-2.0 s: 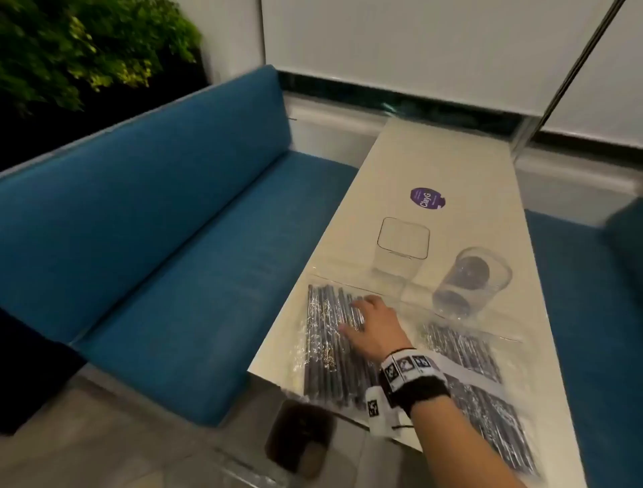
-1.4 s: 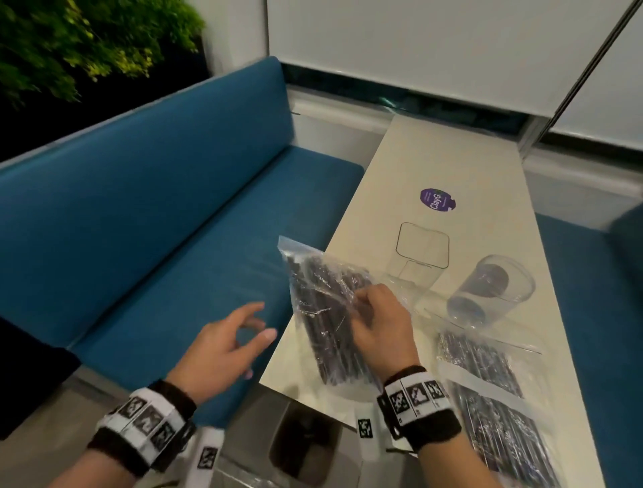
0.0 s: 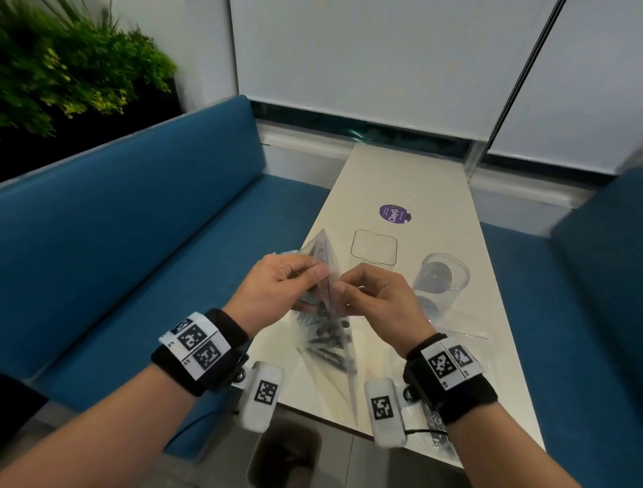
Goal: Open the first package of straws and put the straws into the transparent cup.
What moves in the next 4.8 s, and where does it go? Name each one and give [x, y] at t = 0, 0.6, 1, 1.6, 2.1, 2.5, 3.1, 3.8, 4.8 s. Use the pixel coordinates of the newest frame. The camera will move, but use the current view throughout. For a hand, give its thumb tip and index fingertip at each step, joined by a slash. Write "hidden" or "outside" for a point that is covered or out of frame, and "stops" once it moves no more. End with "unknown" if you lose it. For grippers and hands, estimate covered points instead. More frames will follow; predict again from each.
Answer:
clear plastic zip bag: [327, 327] [320, 302] [325, 308] [327, 309] [320, 306] [321, 305] [330, 319] [324, 331] [328, 325]
bundle of wrapped dark straws: [325, 332] [320, 307] [323, 311] [329, 319] [318, 311] [323, 303] [335, 319] [322, 335] [328, 325]
left hand: [324, 267]/[330, 281] [301, 259]/[302, 258] [309, 267]/[295, 257] [293, 281]/[287, 279] [286, 288]/[289, 271] [287, 259]/[297, 275] [300, 267]/[302, 311] [294, 255]/[293, 287] [300, 275]/[302, 297]
right hand: [334, 286]/[337, 292] [323, 287]/[342, 275] [357, 276]/[361, 271] [363, 267]/[373, 253] [372, 283]/[368, 278] [338, 309]/[352, 268] [366, 310]/[370, 268] [378, 301]/[363, 290] [369, 279]/[373, 305]

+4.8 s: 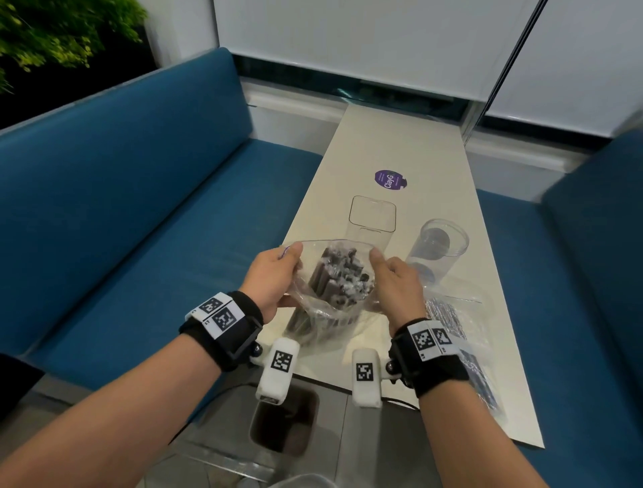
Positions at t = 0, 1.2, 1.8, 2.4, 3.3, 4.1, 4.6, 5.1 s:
clear plastic zip bag: [330, 294] [351, 289] [394, 280] [411, 221] [403, 122] [385, 167] [395, 148] [405, 121]
bundle of wrapped dark straws: [330, 294] [342, 280] [384, 265] [407, 217] [398, 144] [376, 198] [373, 226] [373, 226]
left hand: [298, 243]/[302, 266] [336, 305]/[329, 264] [299, 280]/[348, 261] [377, 204]/[400, 172] [406, 164]/[408, 150] [387, 192]/[379, 167] [385, 160]/[370, 144] [372, 123]/[369, 123]
right hand: [371, 246]/[375, 272] [325, 354]/[338, 296] [362, 305]/[378, 269] [462, 175]/[401, 198] [397, 140]/[398, 143] [383, 180]/[391, 172] [414, 149]/[417, 145] [430, 123]/[428, 128]

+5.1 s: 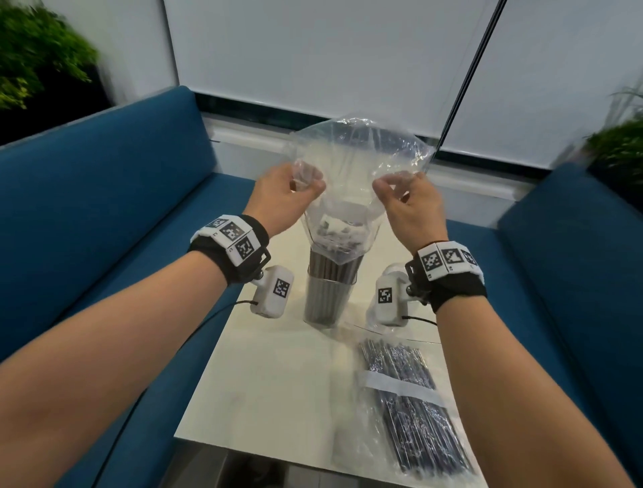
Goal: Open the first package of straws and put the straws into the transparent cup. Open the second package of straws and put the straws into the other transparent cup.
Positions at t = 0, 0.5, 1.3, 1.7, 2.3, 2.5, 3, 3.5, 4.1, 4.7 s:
clear plastic zip bag: [354, 176] [348, 165] [305, 376] stops
clear zip bag with white stripe: [404, 400] [404, 400] [404, 400] [414, 405] [500, 406] [526, 427] [598, 471] outside outside outside
bundle of wrapped dark straws: [411, 405] [411, 405] [411, 405] [412, 409] [473, 407] [499, 422] [553, 471] outside outside outside
left hand: [319, 179]/[318, 178] [315, 165]/[309, 155] [242, 407]/[285, 377] [274, 387]/[305, 385] [439, 355]/[466, 348] [456, 358]/[482, 362] [556, 394]/[530, 389] [516, 397]/[507, 377] [483, 400]/[490, 405] [511, 418]/[504, 399]
right hand: [378, 180]/[377, 182] [379, 173]/[382, 171] [395, 399]/[383, 384] [422, 419]/[460, 385] outside/[528, 481] [601, 444]/[597, 430] [530, 415]/[529, 430] [518, 419]/[517, 412] [477, 427]/[497, 439] [512, 399]/[516, 416]

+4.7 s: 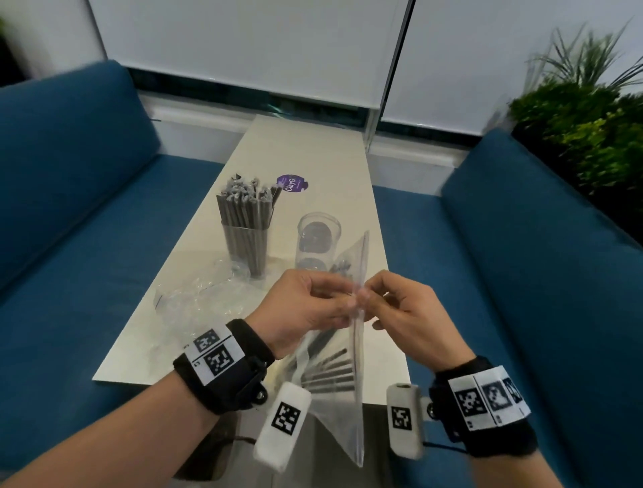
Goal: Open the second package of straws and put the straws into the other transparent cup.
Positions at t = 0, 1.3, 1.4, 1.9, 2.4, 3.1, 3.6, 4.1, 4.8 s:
clear zip bag with white stripe: [337, 347] [361, 310] [368, 308] [355, 306] [347, 321] [342, 321] [358, 320] [362, 325] [353, 298]
bundle of wrapped dark straws: [327, 347] [360, 306] [368, 307] [357, 311] [346, 318] [338, 326] [361, 315] [362, 323] [350, 296]
left hand: [356, 302]/[358, 292] [345, 269]/[340, 271] [365, 279]/[343, 278] [337, 246]/[338, 272] [303, 272]/[311, 281] [318, 306]/[345, 280] [350, 358]/[333, 271] [357, 368]/[343, 278] [348, 334]/[335, 279]
right hand: [359, 288]/[362, 301] [411, 292]/[406, 304] [407, 286]/[399, 292] [399, 265]/[376, 291] [388, 308]/[391, 297] [387, 336]/[375, 290] [380, 330]/[393, 279] [372, 332]/[386, 271] [343, 338]/[372, 278]

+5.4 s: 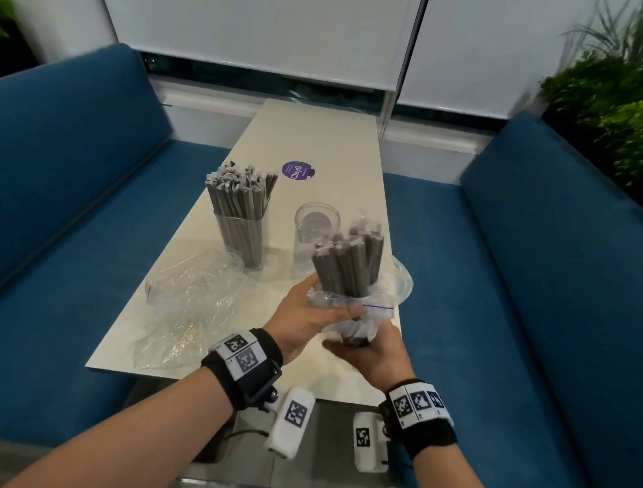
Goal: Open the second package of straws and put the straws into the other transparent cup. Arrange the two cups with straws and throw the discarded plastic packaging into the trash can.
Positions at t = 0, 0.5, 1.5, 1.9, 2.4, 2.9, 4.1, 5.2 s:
clear zip bag with white stripe: [360, 305] [344, 270] [340, 163] [336, 189] [326, 204] [329, 201] [367, 123] [356, 284]
bundle of wrapped dark straws: [351, 280] [324, 259] [333, 142] [330, 169] [315, 204] [309, 215] stops
left hand: [361, 311]/[351, 281] [338, 292]/[382, 276] [342, 176]/[334, 152] [341, 194]/[325, 182] [311, 190]/[313, 169] [315, 194]/[313, 185] [316, 142]/[301, 110] [286, 279]/[302, 259]
right hand: [327, 347]/[341, 322] [359, 319]/[357, 286] [328, 155]/[341, 133] [324, 164]/[338, 154] [328, 171]/[331, 176] [337, 170]/[343, 183] [389, 112]/[386, 114] [371, 321]/[396, 274]

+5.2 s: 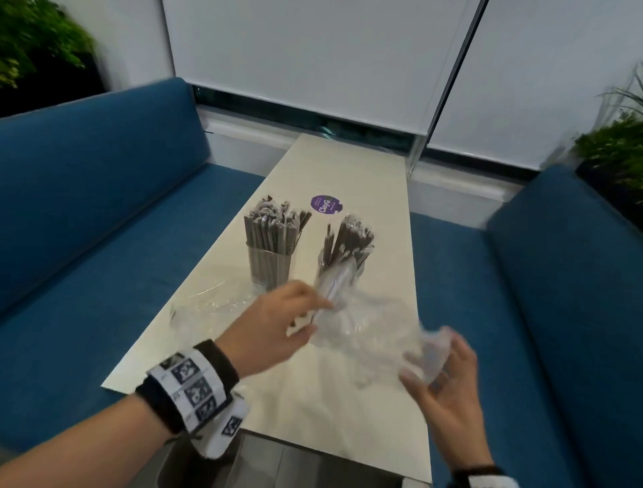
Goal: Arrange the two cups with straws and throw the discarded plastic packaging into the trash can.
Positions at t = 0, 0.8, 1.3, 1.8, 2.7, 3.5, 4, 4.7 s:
bundle of wrapped dark straws: [273, 244] [273, 244] [273, 244] [273, 244] [273, 244] [273, 244] [264, 233] [265, 238]
clear zip bag with white stripe: [377, 327] [330, 392] stops
bundle of wrapped dark straws: [344, 257] [344, 257] [349, 255] [348, 259] [351, 266] [343, 241] stops
left hand: [315, 324]/[334, 305] [337, 280]/[322, 221] [343, 261]/[335, 229] [343, 249]/[337, 226] [336, 249]/[337, 236] [252, 230]/[242, 186] [273, 207]/[269, 206] [267, 240]/[273, 214]
right hand: [399, 379]/[430, 331] [343, 285]/[378, 226] [352, 252]/[370, 222] [354, 244]/[359, 246] [357, 255]/[359, 252] [251, 256]/[303, 215] [281, 217]/[293, 208] [270, 244]/[294, 212]

